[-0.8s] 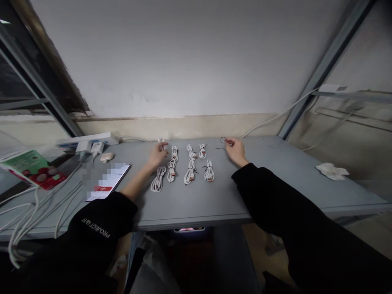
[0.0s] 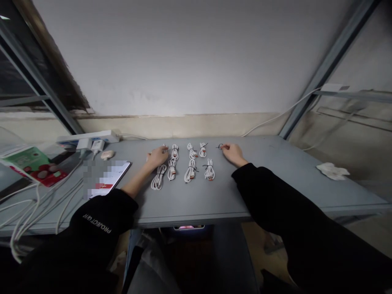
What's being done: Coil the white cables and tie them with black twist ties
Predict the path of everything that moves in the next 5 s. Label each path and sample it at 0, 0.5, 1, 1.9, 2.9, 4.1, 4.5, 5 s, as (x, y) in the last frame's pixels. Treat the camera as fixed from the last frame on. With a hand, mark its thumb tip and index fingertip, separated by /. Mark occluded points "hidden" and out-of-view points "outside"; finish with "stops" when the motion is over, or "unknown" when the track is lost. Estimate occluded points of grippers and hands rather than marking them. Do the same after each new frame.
coiled white cable: (175, 151) (175, 151) (175, 151) (175, 151) (177, 150) (200, 150) stops
black twist tie: (175, 149) (175, 149) (175, 149) (175, 149) (178, 148) (195, 152) stops
left hand: (167, 152)/(168, 148) (162, 152)/(164, 148) (163, 153)/(166, 149) (170, 148)/(171, 139) (174, 155)/(175, 151) (187, 159)/(198, 149) (196, 158)/(195, 158) (198, 159)/(197, 153)
right hand: (223, 149)/(219, 149) (225, 147)/(223, 149) (225, 149)/(224, 148) (225, 148)/(224, 147) (220, 146)/(217, 145) (199, 154)/(199, 152) (197, 155)/(199, 158) (200, 153)/(201, 154)

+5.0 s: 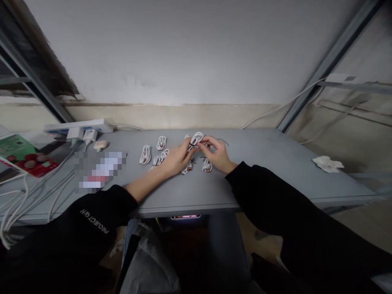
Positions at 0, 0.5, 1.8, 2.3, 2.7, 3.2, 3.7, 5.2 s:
coiled white cable: (195, 140) (187, 136) (173, 132) (173, 138) (177, 142) (176, 142) (177, 142) hidden
black twist tie: (193, 145) (191, 141) (226, 122) (233, 136) (230, 139) stops
left hand: (196, 150)/(195, 145) (190, 142)/(191, 141) (177, 135)/(176, 134) (177, 138)/(175, 134) (179, 143)/(173, 135) (177, 142)/(175, 139) (176, 143)/(176, 144) unknown
right hand: (198, 144)/(199, 145) (200, 143)/(198, 144) (233, 120)/(230, 125) (233, 135)/(230, 136) (235, 138)/(231, 138) (235, 138)/(231, 139) (225, 132)/(228, 123) (192, 142)/(187, 134)

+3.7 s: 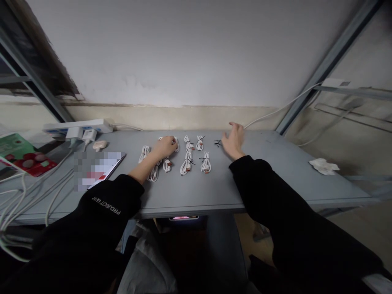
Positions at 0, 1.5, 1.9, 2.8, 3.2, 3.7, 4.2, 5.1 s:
coiled white cable: (189, 144) (189, 141) (189, 143) (189, 132) (190, 134) (193, 133) (193, 134) (203, 135)
black twist tie: (189, 143) hidden hidden (190, 133) (192, 135) (195, 135) stops
right hand: (224, 134)/(227, 124) (191, 143)/(186, 135) (192, 144)/(186, 134) (195, 143)/(193, 123) (194, 140)/(196, 134) (197, 138)/(196, 139) (198, 139)/(197, 141) (204, 133)/(198, 136)

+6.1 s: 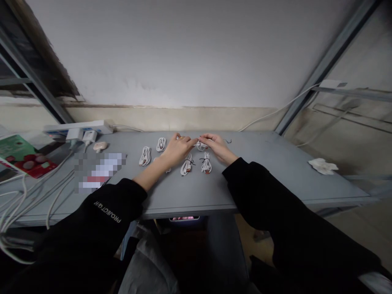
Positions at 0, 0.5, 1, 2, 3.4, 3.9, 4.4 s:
coiled white cable: (202, 142) (202, 142) (208, 142) (196, 138) (186, 142) (193, 145) (191, 144)
black twist tie: (199, 140) (201, 141) (204, 141) (197, 137) (220, 142) hidden hidden
left hand: (193, 145)/(196, 141) (192, 143)/(195, 140) (197, 145)/(199, 143) (195, 138)/(195, 146) (187, 142)/(187, 139) (190, 148)/(193, 148) unknown
right hand: (198, 138)/(199, 140) (201, 136)/(202, 137) (204, 139)/(204, 134) (198, 141)/(198, 140) (224, 141)/(225, 141) (209, 139)/(207, 137) (201, 145)/(200, 143)

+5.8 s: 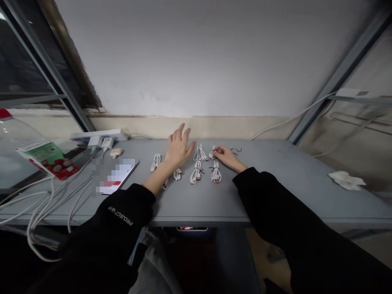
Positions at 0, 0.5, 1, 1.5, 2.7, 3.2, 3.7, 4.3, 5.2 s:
coiled white cable: (213, 153) (207, 141) (202, 146) (202, 146) (200, 146) (201, 146) (202, 150) (201, 150) (203, 154)
black twist tie: hidden (213, 141) (206, 149) (205, 150) (202, 153) (200, 153) (202, 156) (203, 154) (211, 152)
left hand: (195, 141)/(190, 128) (208, 149)/(206, 141) (204, 144)/(206, 149) (205, 143)/(205, 155) (202, 142)/(202, 151) (204, 138)/(201, 154) (204, 141)/(203, 154) (202, 137)/(203, 153) (208, 144)/(209, 151)
right hand: (213, 153)/(213, 152) (211, 146)/(208, 146) (205, 151)/(206, 145) (206, 152)/(202, 152) (204, 156)/(201, 157) (204, 155)/(202, 152) (203, 158)/(203, 154) (206, 154)/(205, 158) (214, 150)/(213, 153)

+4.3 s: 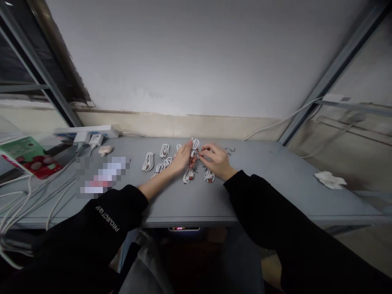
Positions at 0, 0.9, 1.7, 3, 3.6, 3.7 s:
coiled white cable: (194, 149) (196, 151) (197, 150) (194, 148) (185, 144) (187, 144)
black twist tie: (197, 153) (205, 151) (198, 155) (200, 151) hidden hidden
left hand: (196, 136)/(197, 152) (202, 143)/(202, 149) (206, 146)/(203, 153) (198, 141)/(198, 149) (188, 143)/(191, 144) (190, 146)/(193, 145)
right hand: (200, 152)/(198, 157) (208, 149)/(207, 152) (198, 154)/(201, 160) (201, 153)/(202, 154) (215, 146)/(220, 140) (209, 146)/(214, 137)

